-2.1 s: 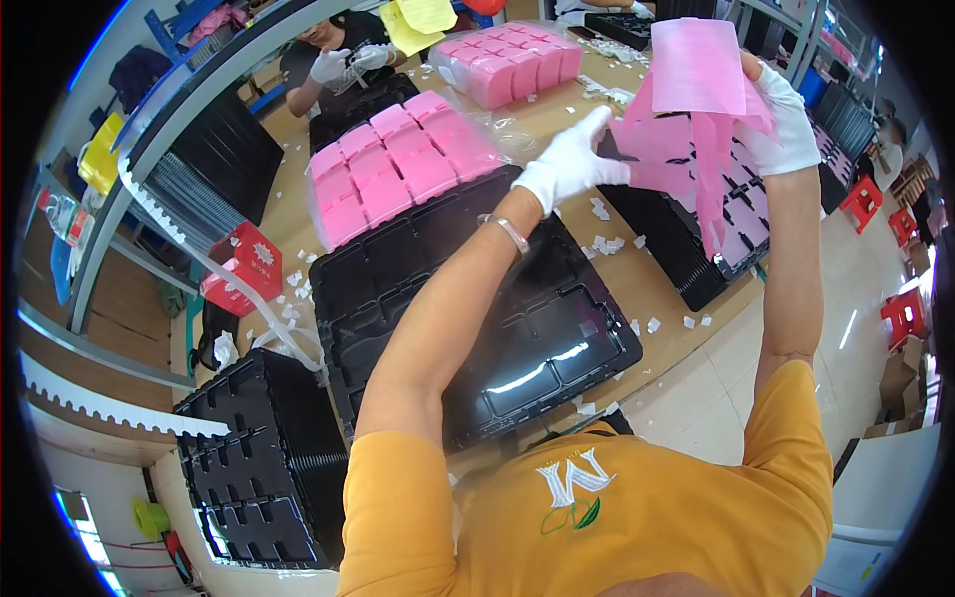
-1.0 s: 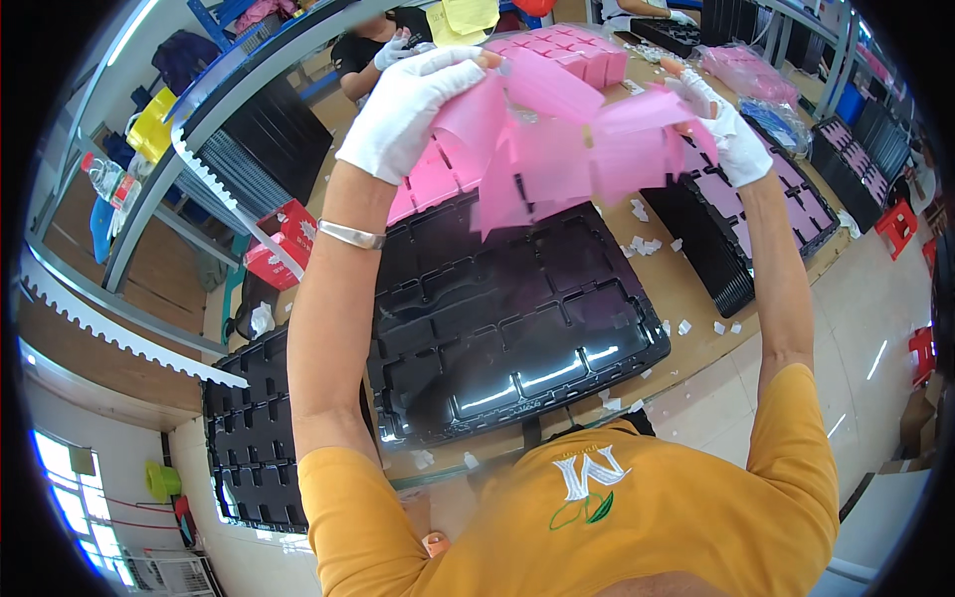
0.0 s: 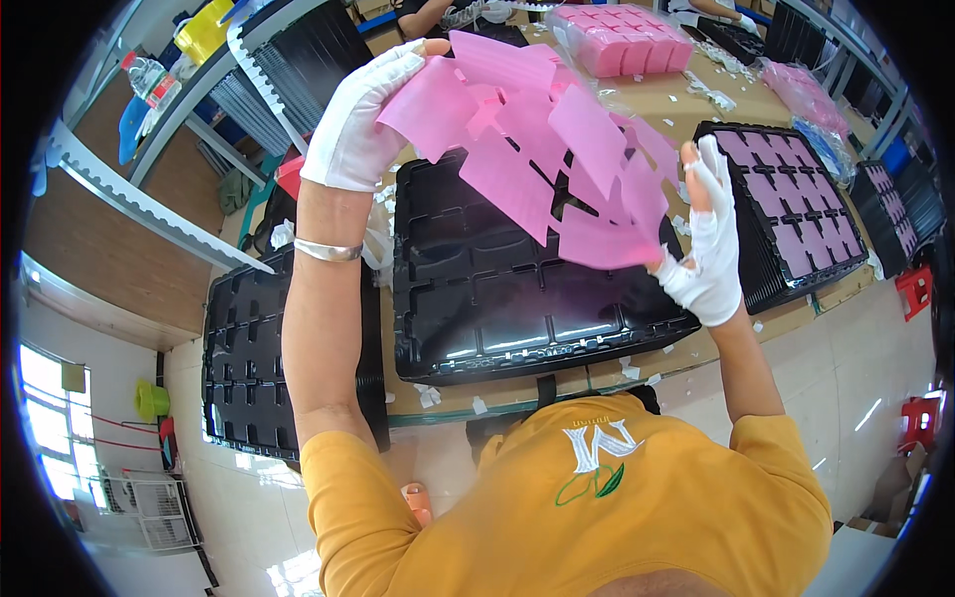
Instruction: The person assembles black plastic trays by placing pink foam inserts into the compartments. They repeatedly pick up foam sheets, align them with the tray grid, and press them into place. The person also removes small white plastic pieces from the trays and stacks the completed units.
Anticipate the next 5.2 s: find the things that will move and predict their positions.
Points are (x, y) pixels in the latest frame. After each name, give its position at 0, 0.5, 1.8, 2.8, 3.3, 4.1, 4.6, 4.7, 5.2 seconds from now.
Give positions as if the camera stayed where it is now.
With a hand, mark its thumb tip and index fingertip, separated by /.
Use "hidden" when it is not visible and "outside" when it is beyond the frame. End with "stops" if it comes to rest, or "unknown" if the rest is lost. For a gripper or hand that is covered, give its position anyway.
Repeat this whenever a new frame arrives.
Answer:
pink foam insert sheet: (545, 152) (513, 143) (567, 231) (558, 233) (539, 235) (532, 234) (532, 231) (537, 231) (501, 233)
left hand: (414, 58)/(442, 46) (389, 82)/(412, 74) (429, 176)/(435, 166) (460, 251)/(479, 187) (391, 197)/(392, 166) (419, 187)/(407, 179) (450, 268)/(451, 249) (434, 285)/(437, 267) (440, 300)/(439, 234)
right hand: (648, 238)/(690, 160) (663, 120)/(661, 104) (603, 121)/(617, 94) (597, 132)/(606, 112) (601, 131)/(607, 111) (602, 135)/(611, 108) (634, 125)/(636, 93) (650, 131)/(646, 98) (600, 157)/(588, 135)

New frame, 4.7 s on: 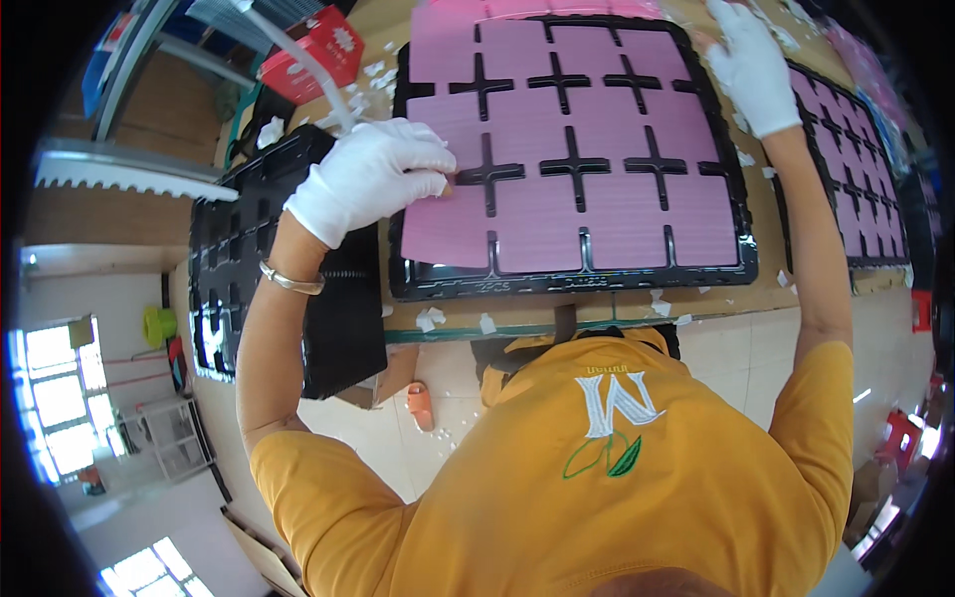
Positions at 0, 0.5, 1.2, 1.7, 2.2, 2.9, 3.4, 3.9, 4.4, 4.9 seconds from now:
pink foam insert sheet: (567, 127) (523, 126) (563, 127) (564, 129) (573, 129) (558, 136) (560, 136) (561, 128) (548, 117) outside
left hand: (437, 186)/(442, 165) (444, 204)/(443, 124) (427, 263)/(429, 214) (407, 57)/(411, 49) (420, 65)/(402, 67) (405, 66)/(414, 64) (421, 63)/(417, 57) (406, 43)/(405, 7) (317, 24)/outside outside
right hand: (716, 40)/(715, 3) (654, 54)/(641, 26) (764, 115)/(756, 90) (654, 13)/(658, 11) (664, 27)/(663, 25) (634, 31)/(634, 28) (651, 24)/(649, 23) (668, 45)/outside outside unknown

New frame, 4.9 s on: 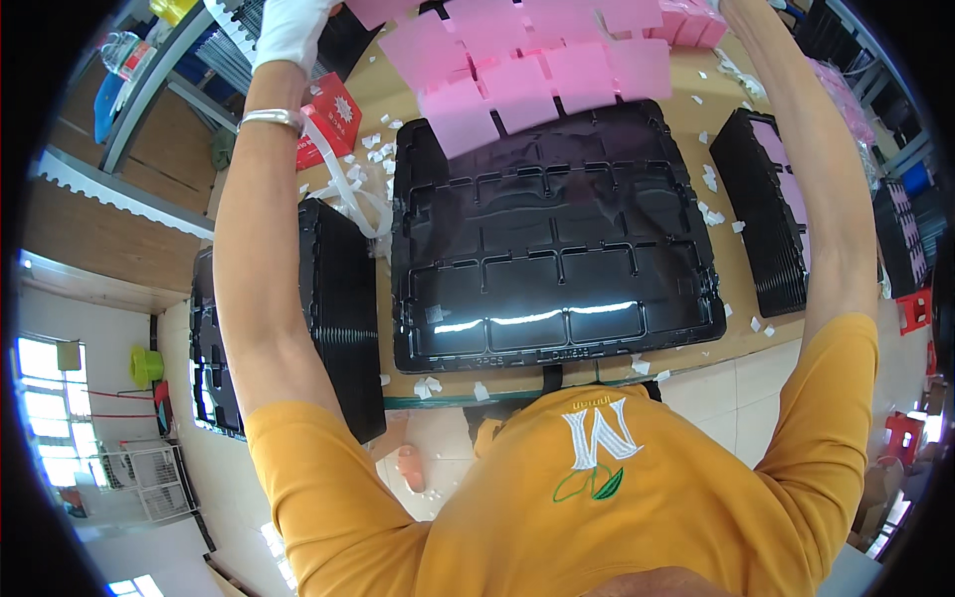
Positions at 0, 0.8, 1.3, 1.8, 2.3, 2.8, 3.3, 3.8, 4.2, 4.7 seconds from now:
pink foam insert sheet: (525, 52) (562, 169) (550, 182) (556, 203) (556, 209) (558, 210) (529, 222) (531, 218) (556, 205) (551, 210)
left hand: outside (414, 268)/(417, 257) (411, 303)/(416, 292) (412, 332)/(414, 324) (415, 341)/(424, 329) (423, 350)/(425, 334) (409, 323)/(409, 305) (432, 313)/(430, 288) (433, 182)/(431, 166) (448, 149)/(441, 142)
right hand: outside (691, 214)/(682, 201) (705, 237)/(692, 223) (705, 286)/(703, 274) (710, 300)/(703, 287) (703, 315)/(701, 299) (715, 288)/(706, 273) (695, 295)/(690, 285) (688, 144)/(682, 133) (620, 129)/(626, 126)

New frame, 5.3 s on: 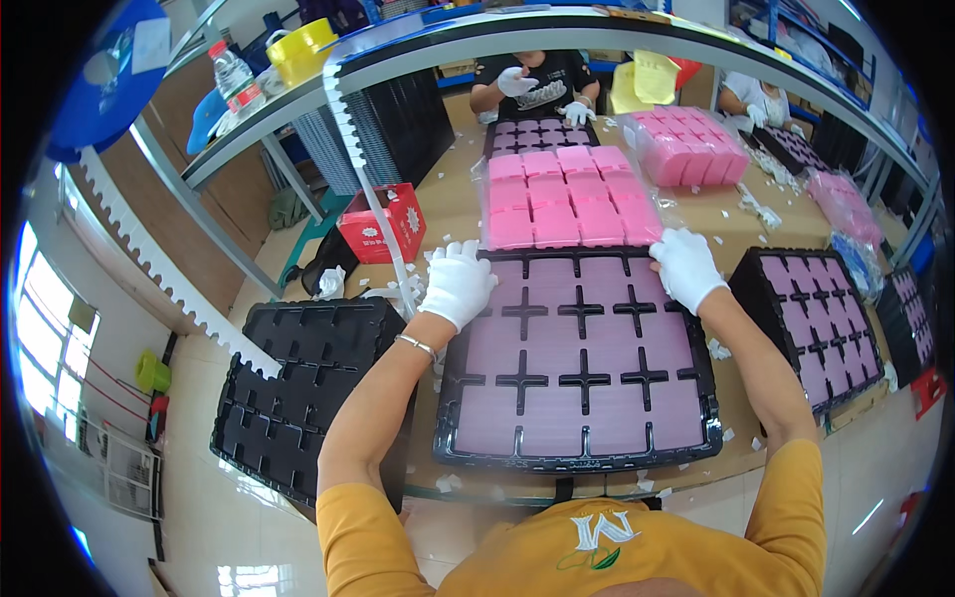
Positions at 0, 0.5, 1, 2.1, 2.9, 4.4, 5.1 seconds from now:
pink foam insert sheet: (582, 345) (560, 355) (566, 346) (574, 347) (576, 349) (814, 324) (810, 316)
black plastic tray: (582, 349) (582, 349) (582, 349) (585, 348) (587, 342) (812, 326) (808, 319)
left hand: (493, 279)/(482, 270) (440, 349)/(429, 338) (491, 447)/(479, 425) (492, 404)/(487, 391) (447, 343)/(447, 338) (783, 346)/(767, 337) (777, 343)/(759, 327)
right hand: (661, 267)/(663, 259) (712, 349)/(702, 334) (690, 430)/(688, 414) (710, 402)/(711, 378) (722, 328)/(719, 320) (864, 301)/(866, 312) (858, 259)/(860, 252)

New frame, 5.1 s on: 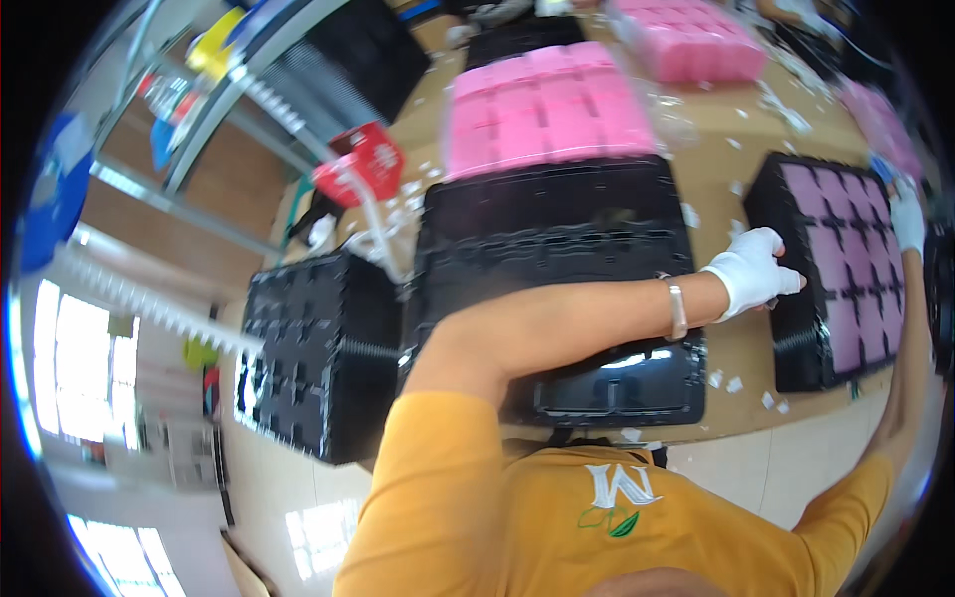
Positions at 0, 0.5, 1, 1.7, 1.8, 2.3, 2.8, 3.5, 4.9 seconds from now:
pink foam insert sheet: (845, 257) (842, 287) stops
black plastic tray: (842, 260) (840, 296) stops
white strip of adhesive tabs: (298, 127) (303, 110) (284, 114) (263, 187) (273, 194) (296, 219) (318, 201) (321, 201) (308, 185)
blue tape reel: (269, 22) (293, 3) outside (302, 0) hidden hidden hidden hidden hidden
small white adhesive tab: hidden hidden hidden hidden hidden hidden (363, 225) (442, 197) hidden
left hand: (799, 287)/(780, 261) (332, 134)/(319, 126) (325, 156)/(328, 148) (333, 257)/(343, 253) (337, 260)/(347, 256) (369, 259)/(374, 245) (367, 262)/(369, 243) (345, 248)/(346, 227) (339, 239)/(337, 231)
right hand: (902, 199)/(905, 191) (710, 145)/(707, 127) (282, 22)/(263, 14) (246, 2)/outside (246, 8)/(252, 4) outside (349, 233)/(363, 227) (429, 201)/(442, 193) (324, 224)/(344, 222)

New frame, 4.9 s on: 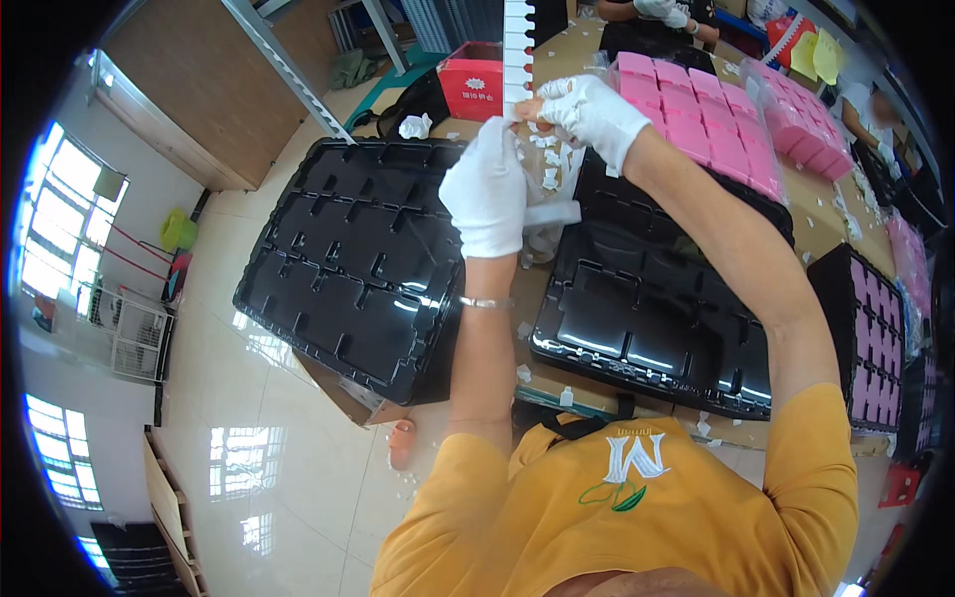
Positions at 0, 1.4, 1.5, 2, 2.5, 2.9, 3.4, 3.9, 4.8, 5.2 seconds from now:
white strip of adhesive tabs: (516, 60) (500, 53) (505, 56) (495, 12) (507, 7) (515, 38) (512, 43) (580, 47) hidden hidden
small white adhesive tab: (512, 110) (585, 305) stops
small white adhesive tab: hidden (500, 96) (539, 94) (791, 236) (770, 239) hidden hidden hidden (773, 240) (773, 240)
small white adhesive tab: hidden hidden hidden hidden hidden hidden (512, 82) (773, 325) (765, 364) (764, 363)
left hand: (504, 136)/(501, 127) (494, 119)/(490, 110) (490, 118)/(487, 104) (471, 95)/(479, 107) (476, 96)/(482, 105) (515, 102)/(522, 109) (498, 110)/(492, 101) (491, 182)/(468, 152) (556, 304)/(518, 241) (571, 290)/(528, 223)
right hand: (510, 109)/(526, 120) (503, 98)/(522, 105) (537, 96)/(558, 108) (788, 236)/(788, 226) (768, 233)/(769, 221) (571, 94)/(567, 81) (505, 81)/(521, 93) (778, 333)/(784, 313) (771, 372)/(788, 361) (765, 374)/(784, 361)

